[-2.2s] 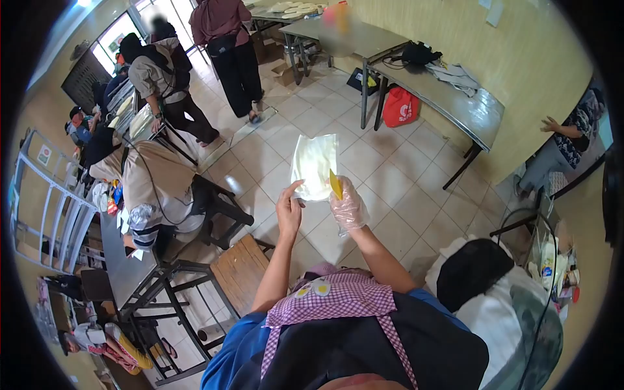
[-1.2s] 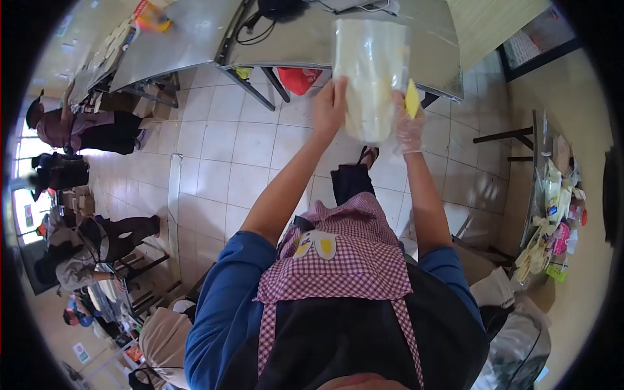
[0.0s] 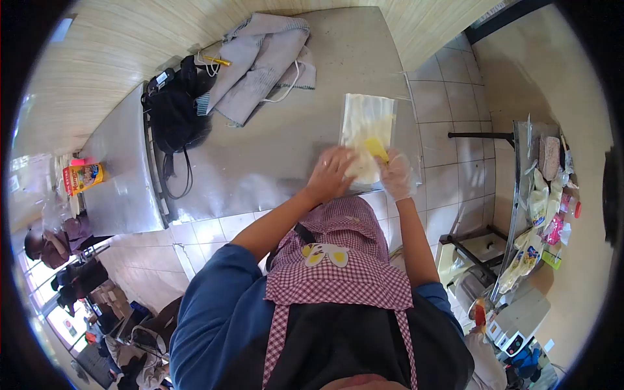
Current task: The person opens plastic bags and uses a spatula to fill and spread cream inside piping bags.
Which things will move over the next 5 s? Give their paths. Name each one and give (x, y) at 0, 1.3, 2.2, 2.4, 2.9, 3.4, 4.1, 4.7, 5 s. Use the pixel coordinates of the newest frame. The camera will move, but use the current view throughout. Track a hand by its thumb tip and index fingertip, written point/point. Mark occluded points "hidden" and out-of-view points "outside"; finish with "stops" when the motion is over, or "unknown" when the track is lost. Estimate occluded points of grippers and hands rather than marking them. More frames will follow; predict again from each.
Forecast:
yellow spatula: (377, 150) (356, 134) (377, 164) (389, 164) (365, 173) (376, 139) (362, 141) (381, 135) (381, 120)
left hand: (355, 180)/(354, 153) (336, 197)/(348, 182) (336, 197)/(351, 183) (333, 195)/(340, 176) (351, 196)/(366, 182) stops
right hand: (379, 157)/(384, 151) (355, 147)/(361, 146) (378, 172)/(385, 175) (387, 169)/(394, 171) (372, 179)/(376, 177) (386, 150)/(384, 146) (372, 150)/(370, 141) (389, 146)/(385, 139) (394, 128)/(391, 121)

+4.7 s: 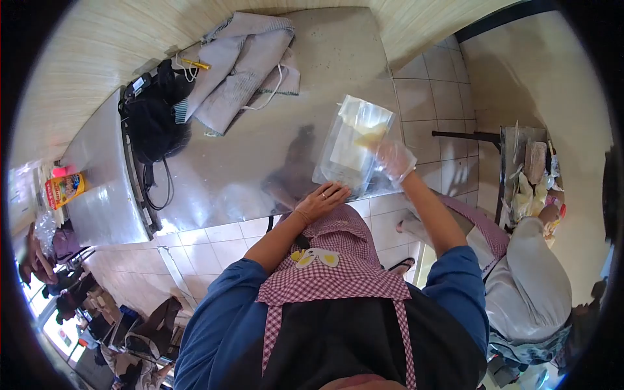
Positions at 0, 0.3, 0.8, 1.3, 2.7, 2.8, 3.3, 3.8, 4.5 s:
clear plastic bag of cream: (355, 144) (354, 146) (361, 149) (390, 154) stops
yellow spatula: (365, 142) (365, 127) (355, 121) (408, 239) hidden hidden (507, 232) (511, 236) (439, 305)
clear cream bag with blue label: hidden hidden hidden hidden hidden hidden (518, 230) (520, 230) (426, 303)
left hand: (335, 205)/(349, 193) (333, 204)/(349, 193) (335, 208)/(353, 198) (352, 223)/(367, 206) (360, 262)/(362, 249) (361, 263)/(365, 251) (344, 265)/(344, 259) (354, 281)/(355, 273) (411, 318)/(417, 302)
right hand: (373, 154)/(368, 147) (379, 135)/(375, 128) (363, 134)/(360, 125) (403, 244)/(409, 241) (507, 233)/(508, 234) (507, 233)/(508, 233) (508, 238)/(507, 238) (513, 241)/(514, 239) (432, 309)/(432, 305)

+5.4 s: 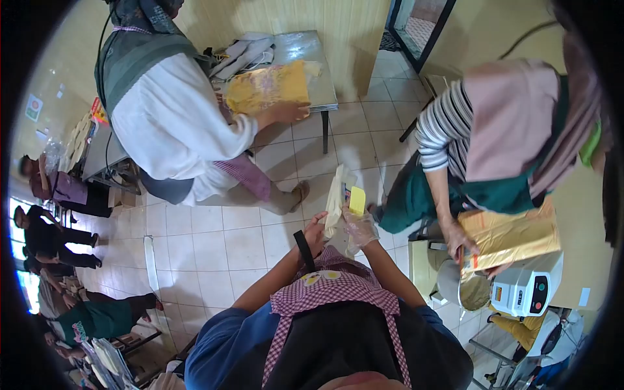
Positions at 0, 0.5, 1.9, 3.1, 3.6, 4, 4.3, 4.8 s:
yellow spatula: (357, 203) (360, 184) (488, 179) (526, 246) (528, 202) (510, 184) (511, 182) (525, 188)
clear cream bag with blue label: (337, 200) (347, 176) (471, 173) (521, 232) (521, 189) (514, 178) (514, 171) (527, 173)
left hand: (326, 228)/(329, 214) (338, 183)/(347, 186) (459, 169)/(462, 167) (501, 209)/(506, 216) (499, 173)/(506, 178) (492, 161)/(506, 164) (502, 155)/(511, 159) (521, 154)/(528, 159)
right hand: (344, 207)/(343, 211) (348, 184)/(345, 188) (487, 173)/(483, 171) (527, 233)/(524, 236) (522, 186)/(525, 197) (502, 178)/(516, 187) (506, 177)/(519, 179) (522, 186)/(529, 189)

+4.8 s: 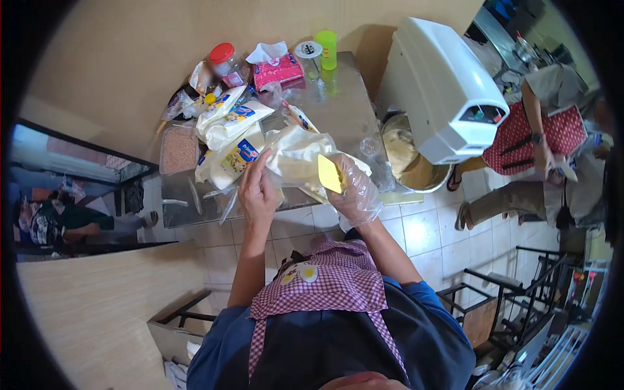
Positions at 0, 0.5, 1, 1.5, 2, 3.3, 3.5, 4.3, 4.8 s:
yellow spatula: (330, 175) (378, 129) (333, 81) (372, 94) (356, 119) (326, 113) (326, 101) (347, 126) (362, 114)
clear cream bag with blue label: (297, 156) (275, 133) (299, 123) (342, 98) (339, 104) stops
left hand: (261, 172)/(269, 155) (249, 159)/(254, 144) (273, 142)/(280, 125) (339, 134)/(338, 119) (359, 151)/(342, 137) (351, 157)/(338, 151) (346, 154)/(340, 148) (349, 157)/(340, 152) (351, 148)/(342, 140)
right hand: (325, 182)/(330, 162) (369, 134)/(373, 131) (325, 97)/(330, 99) (360, 105)/(365, 99) (360, 123)/(363, 119) (333, 118)/(335, 113) (332, 105)/(335, 101) (352, 133)/(357, 132) (364, 122)/(370, 120)

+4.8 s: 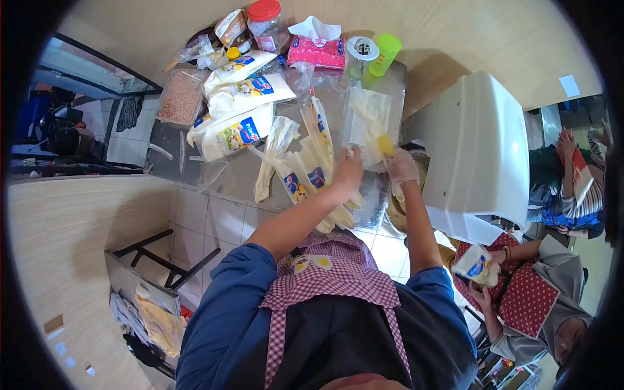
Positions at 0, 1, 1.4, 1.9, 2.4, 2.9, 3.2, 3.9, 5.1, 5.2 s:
yellow spatula: (386, 146) (371, 125) (354, 147) (361, 115) (328, 120) (338, 116) stops
clear cream bag with blue label: (368, 125) (366, 123) (367, 119) (366, 124) (371, 117) (376, 127) (385, 161) (382, 233) (402, 228) (402, 226)
left hand: (358, 176)/(352, 163) (360, 185)/(363, 175) (365, 192)/(365, 181) (362, 193)/(362, 181) (366, 194)/(365, 174) (371, 174)/(366, 154) (370, 158)/(367, 138) (371, 253)/(374, 223) (397, 246)/(395, 249) (396, 246)/(394, 249)
right hand: (384, 155)/(390, 154) (382, 133)/(382, 129) (368, 141)/(370, 136) (367, 120)/(369, 116) (334, 118)/(343, 106) (383, 123)/(393, 122) (406, 153)/(407, 145) (387, 233)/(383, 225) (406, 210)/(404, 213) (405, 210)/(403, 213)

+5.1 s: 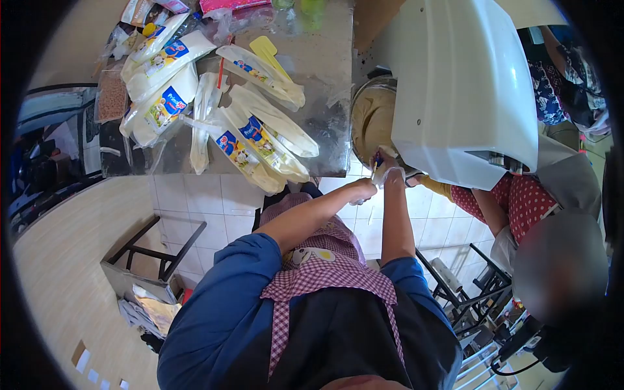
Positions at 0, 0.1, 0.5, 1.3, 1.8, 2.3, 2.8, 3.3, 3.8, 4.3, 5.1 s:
right hand: (380, 147)/(379, 151) (381, 147)/(378, 151) (373, 160)/(368, 162) (376, 155)/(377, 154) (381, 159)/(382, 161) (379, 162)/(379, 165) (377, 156)/(381, 162) (378, 161)/(384, 163) (378, 166)/(384, 167) (378, 158)/(377, 159) (379, 157)/(378, 162)

